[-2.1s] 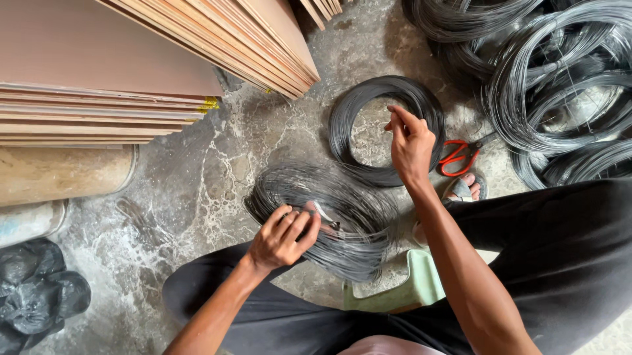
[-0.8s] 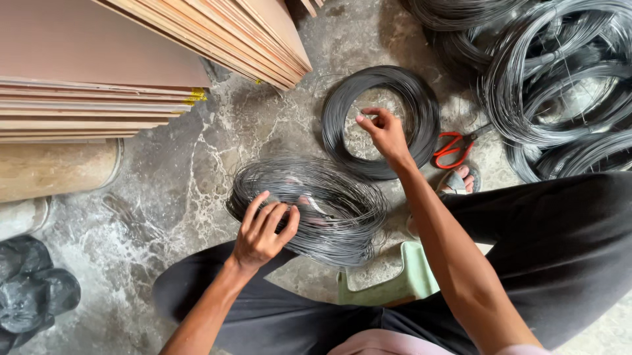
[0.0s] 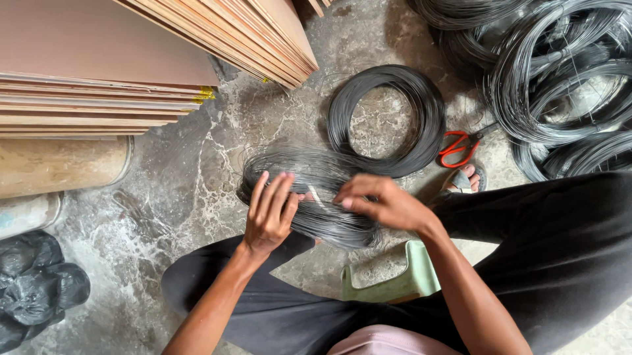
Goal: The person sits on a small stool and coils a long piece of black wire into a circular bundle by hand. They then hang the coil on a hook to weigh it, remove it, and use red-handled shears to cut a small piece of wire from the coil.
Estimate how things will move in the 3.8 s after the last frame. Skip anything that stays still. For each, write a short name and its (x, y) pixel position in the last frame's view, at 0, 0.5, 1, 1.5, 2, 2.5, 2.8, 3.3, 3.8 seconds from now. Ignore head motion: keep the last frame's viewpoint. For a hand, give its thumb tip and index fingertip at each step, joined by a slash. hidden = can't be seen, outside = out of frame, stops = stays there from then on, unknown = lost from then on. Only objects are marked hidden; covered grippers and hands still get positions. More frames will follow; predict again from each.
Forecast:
loose hand-wound bundle of black wire: (311, 197) (317, 201) (314, 190) (317, 205) (315, 192) (310, 199) (309, 207) (315, 205) (316, 211)
left hand: (302, 194)/(296, 193) (305, 196)/(306, 194) (302, 193)/(304, 185) (309, 207)/(304, 206) (308, 204)/(300, 206) (298, 204)/(298, 204) (298, 209)/(308, 201) (308, 206)/(313, 200) (301, 216)/(309, 213)
right hand: (345, 195)/(340, 192) (358, 132)/(355, 128) (337, 204)/(326, 199) (377, 117)/(381, 113) (404, 107)/(411, 111) (379, 120)/(372, 117) (339, 187)/(333, 184) (338, 189)/(341, 183) (390, 114)/(401, 99)

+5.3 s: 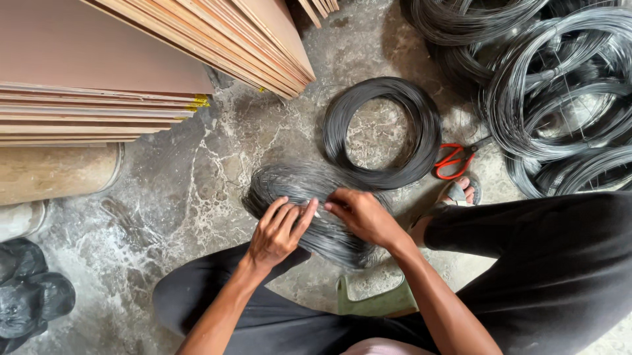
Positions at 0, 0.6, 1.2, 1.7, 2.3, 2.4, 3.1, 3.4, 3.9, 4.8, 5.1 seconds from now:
loose hand-wound bundle of black wire: (314, 212) (325, 209) (313, 203) (311, 208) (313, 202) (316, 203) (315, 202) (314, 204) (315, 198) (315, 208) (311, 219)
left hand: (302, 213)/(314, 203) (312, 214)/(314, 210) (298, 216)/(307, 213) (302, 214)/(308, 211) (303, 208)/(308, 201) (305, 208)/(307, 204) (302, 211)/(312, 200) (306, 210)/(306, 205) (303, 211)/(307, 209) (306, 214)/(307, 213) (303, 222)/(307, 217)
right hand: (329, 207)/(328, 206) (360, 163)/(378, 131) (387, 127)/(406, 103) (369, 140)/(370, 142) (322, 216)/(321, 221) (329, 202)/(334, 200) (332, 209)/(329, 209) (345, 193)/(348, 191) (391, 129)/(402, 113) (355, 149)/(357, 146) (327, 207)/(327, 206)

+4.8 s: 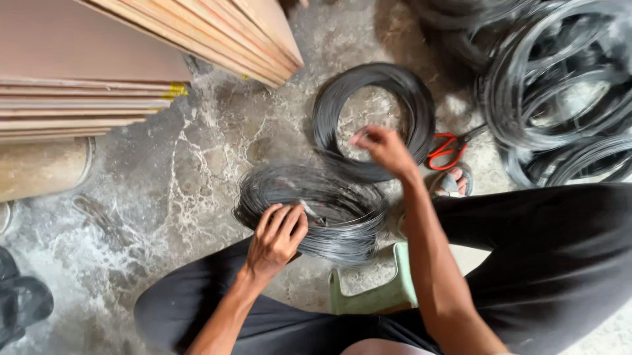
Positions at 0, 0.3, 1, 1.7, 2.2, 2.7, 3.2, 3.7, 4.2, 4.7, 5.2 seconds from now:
loose hand-wound bundle of black wire: (311, 212) (307, 223) (315, 231) (307, 224) (313, 212) (303, 214) (309, 215) (310, 204) (314, 185) (312, 186) (327, 233)
left hand: (302, 220)/(303, 217) (299, 228)/(303, 222) (303, 237)/(312, 235) (296, 232)/(310, 219) (297, 223)/(303, 218) (295, 221)/(301, 214) (298, 224)/(303, 217) (301, 220)/(307, 217) (308, 200)/(313, 197) (319, 191)/(319, 187) (317, 227)/(324, 223)
right hand: (351, 144)/(353, 141) (324, 210)/(323, 208) (360, 146)/(371, 130) (331, 212)/(329, 212) (349, 159)/(366, 130) (337, 189)/(335, 187) (328, 233)/(321, 232) (381, 117)/(405, 94) (394, 111)/(401, 109) (342, 169)/(340, 168) (331, 237)/(322, 225)

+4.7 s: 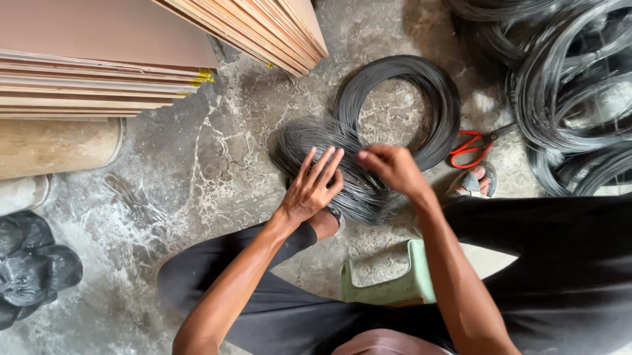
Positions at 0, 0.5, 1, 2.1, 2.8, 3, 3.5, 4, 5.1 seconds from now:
loose hand-wound bundle of black wire: (331, 171) (344, 216) (329, 229) (315, 239) (318, 233) (333, 234) (335, 220) (326, 229) (299, 297)
left hand: (338, 174)/(338, 171) (334, 209)/(341, 206) (323, 239)/(326, 232) (291, 250)/(282, 245) (297, 229)/(292, 228) (309, 228)/(299, 228) (315, 229)/(320, 224) (308, 225)/(314, 213) (208, 201)/(175, 192)
right hand: (361, 156)/(360, 156) (347, 220)/(338, 209) (318, 269)/(329, 243) (413, 124)/(416, 130) (352, 193)/(349, 188) (330, 231)/(324, 229) (405, 137)/(429, 120) (357, 233)/(341, 225) (266, 257)/(279, 173)

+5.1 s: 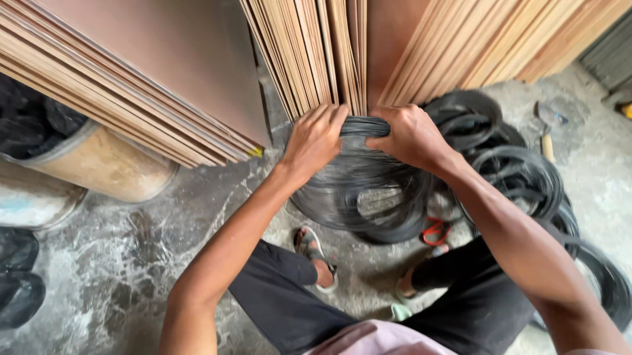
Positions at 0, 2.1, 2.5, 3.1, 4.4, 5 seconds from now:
loose hand-wound bundle of black wire: (360, 177) (310, 89) (311, 81) (313, 108) (312, 57) (313, 72)
left hand: (337, 134)/(347, 112) (277, 2)/(278, 0) outside (281, 33)/(281, 33) outside outside

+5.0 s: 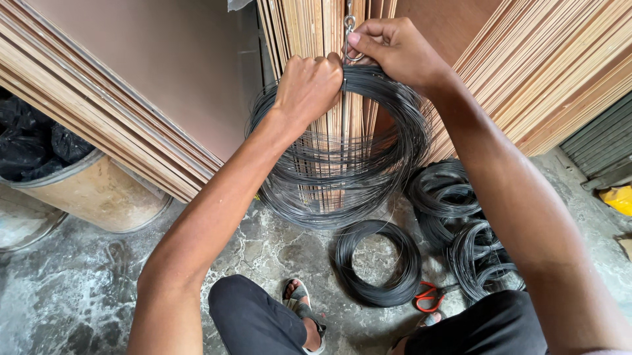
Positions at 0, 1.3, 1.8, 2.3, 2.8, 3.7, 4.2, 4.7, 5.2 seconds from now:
loose hand-wound bundle of black wire: (340, 148) (336, 134) (342, 135) (339, 133) (338, 137) (362, 170) (349, 252) (333, 238) (319, 240)
left hand: (318, 71)/(325, 70) (346, 107)/(319, 49) (351, 107)/(329, 57) (342, 100)/(324, 50) (317, 71)/(325, 54) (326, 87)/(341, 83) (321, 201)/(332, 189) (331, 221)/(321, 224) (296, 235)/(291, 233)
right hand: (348, 39)/(349, 56) (372, 99)/(394, 50) (376, 107)/(404, 58) (377, 105)/(402, 50) (366, 84)/(353, 60) (404, 159)/(395, 116) (353, 228)/(356, 229) (328, 271)/(331, 278) (279, 269)/(288, 273)

